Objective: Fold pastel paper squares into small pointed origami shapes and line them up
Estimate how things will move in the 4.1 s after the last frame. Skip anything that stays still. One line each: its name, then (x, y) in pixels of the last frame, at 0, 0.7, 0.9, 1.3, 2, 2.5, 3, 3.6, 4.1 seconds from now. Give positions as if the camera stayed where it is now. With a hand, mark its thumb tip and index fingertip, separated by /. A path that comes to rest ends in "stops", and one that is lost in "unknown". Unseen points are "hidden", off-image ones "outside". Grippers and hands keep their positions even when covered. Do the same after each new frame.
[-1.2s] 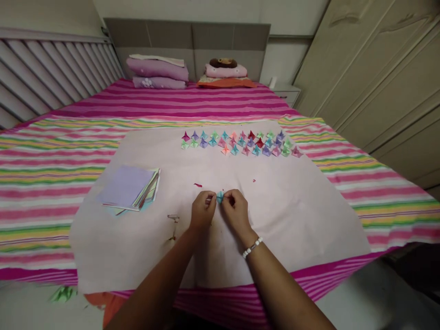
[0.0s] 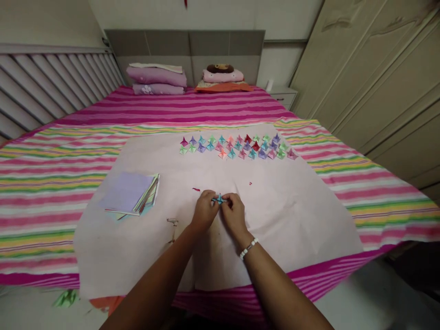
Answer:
small light-blue origami shape: (219, 200) (221, 199) (221, 199) (219, 197) (213, 156) stops
left hand: (215, 201)/(220, 199) (216, 199)/(222, 199) (216, 199)/(223, 200) (215, 197)/(217, 192) (186, 197)/(186, 190) (186, 197)/(186, 190) (185, 196)/(187, 190) (137, 198)/(143, 191) (140, 202)/(133, 193)
right hand: (225, 203)/(222, 200) (228, 208)/(222, 204) (230, 210)/(221, 203) (228, 201)/(223, 206) (220, 160)/(216, 164) (215, 160)/(212, 162) (204, 193)/(200, 189) (210, 214)/(210, 210) (211, 214)/(208, 210)

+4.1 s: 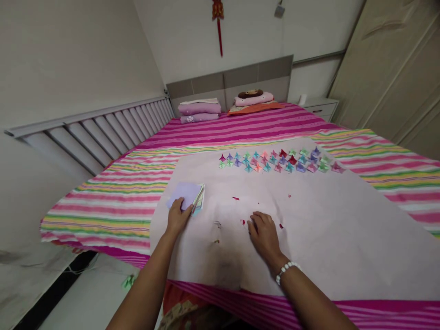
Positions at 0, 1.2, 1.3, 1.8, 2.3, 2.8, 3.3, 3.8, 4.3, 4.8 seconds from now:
lavender paper square: (184, 195) (183, 195) (180, 194) (167, 192) (200, 217) (258, 234) (261, 228) (258, 229) (253, 229) (252, 232)
left hand: (191, 204)/(185, 197) (185, 201)/(182, 198) (182, 200)/(180, 197) (160, 198)/(163, 203) (187, 210)/(186, 210) (256, 233)/(252, 239) (246, 226)/(239, 217) (256, 227)/(257, 222) (253, 230)/(254, 228) (254, 233)/(256, 229)
right hand: (250, 220)/(247, 217) (250, 220)/(248, 218) (250, 220)/(248, 218) (250, 220)/(249, 217) (251, 224)/(249, 223) (271, 222)/(260, 226) (275, 226)/(276, 222) (275, 231)/(273, 229) (280, 241)/(277, 222) (274, 254)/(262, 248)

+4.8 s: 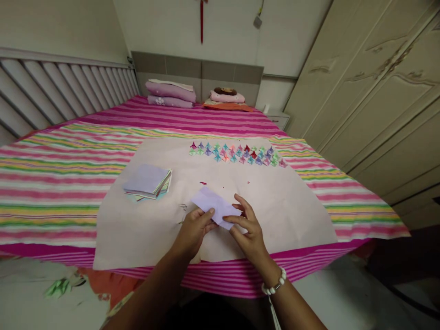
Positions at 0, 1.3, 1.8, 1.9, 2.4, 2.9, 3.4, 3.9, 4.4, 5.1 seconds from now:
lavender paper square: (216, 207) (221, 207) (225, 210) (226, 211) (230, 216) (231, 221) (225, 222) (224, 220) (227, 225) (223, 217)
left hand: (217, 208)/(219, 206) (225, 217)/(222, 216) (220, 218)/(218, 206) (221, 218)/(218, 204) (223, 216)/(222, 212) (223, 217)/(223, 222) (222, 217)/(219, 224) (222, 216)/(220, 226) (224, 220)/(220, 226) (219, 215)/(218, 221)
right hand: (232, 225)/(223, 220) (226, 218)/(228, 209) (227, 216)/(227, 200) (229, 215)/(232, 195) (226, 213)/(229, 205) (224, 210)/(228, 212) (232, 203)/(228, 210) (231, 205)/(229, 212) (233, 203)/(231, 212) (224, 220)/(223, 206)

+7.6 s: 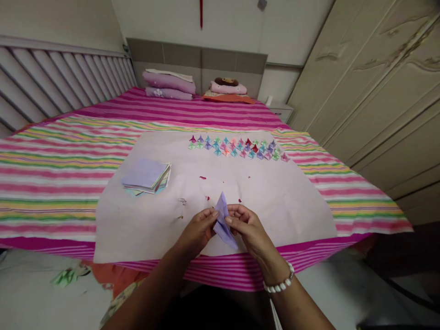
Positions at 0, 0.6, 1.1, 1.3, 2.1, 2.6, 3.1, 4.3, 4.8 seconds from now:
lavender paper square: (223, 222) (223, 222) (222, 222) (223, 222) (226, 215) (222, 222) (222, 222) (223, 213) (223, 214)
left hand: (222, 212)/(225, 215) (222, 212)/(224, 216) (222, 212)/(225, 215) (221, 213)/(223, 217) (225, 212)/(224, 216) (222, 223)/(221, 211) (215, 220)/(222, 214) (217, 208)/(217, 212) (224, 221)/(217, 218)

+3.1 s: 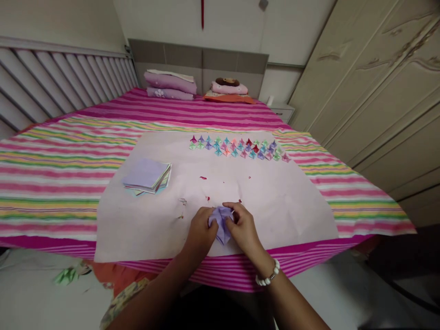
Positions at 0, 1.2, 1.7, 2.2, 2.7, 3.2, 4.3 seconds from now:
lavender paper square: (222, 223) (223, 213) (223, 214) (224, 212) (224, 211) (221, 213) (208, 206)
left hand: (215, 220)/(222, 214) (217, 208)/(217, 213) (224, 222)/(217, 219) (223, 216)/(221, 214) (224, 215)/(218, 212) (217, 216)/(212, 212) (206, 216)/(204, 193)
right hand: (228, 218)/(221, 205) (225, 214)/(228, 216) (225, 213)/(227, 216) (228, 211)/(226, 207) (228, 211)/(227, 199) (224, 214)/(224, 201) (214, 209)/(215, 206)

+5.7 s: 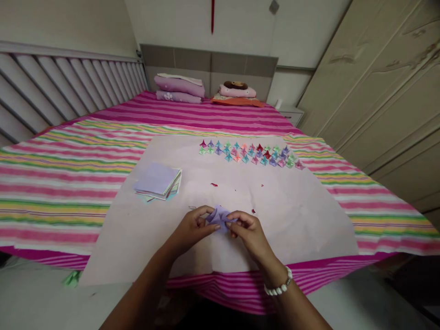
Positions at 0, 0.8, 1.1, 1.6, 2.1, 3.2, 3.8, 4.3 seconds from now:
right hand: (226, 223)/(226, 220) (227, 222)/(227, 205) (225, 224)/(225, 209) (231, 213)/(225, 210) (227, 217)/(227, 204) (222, 221)/(222, 210) (221, 223)/(221, 216) (221, 223)/(221, 212)

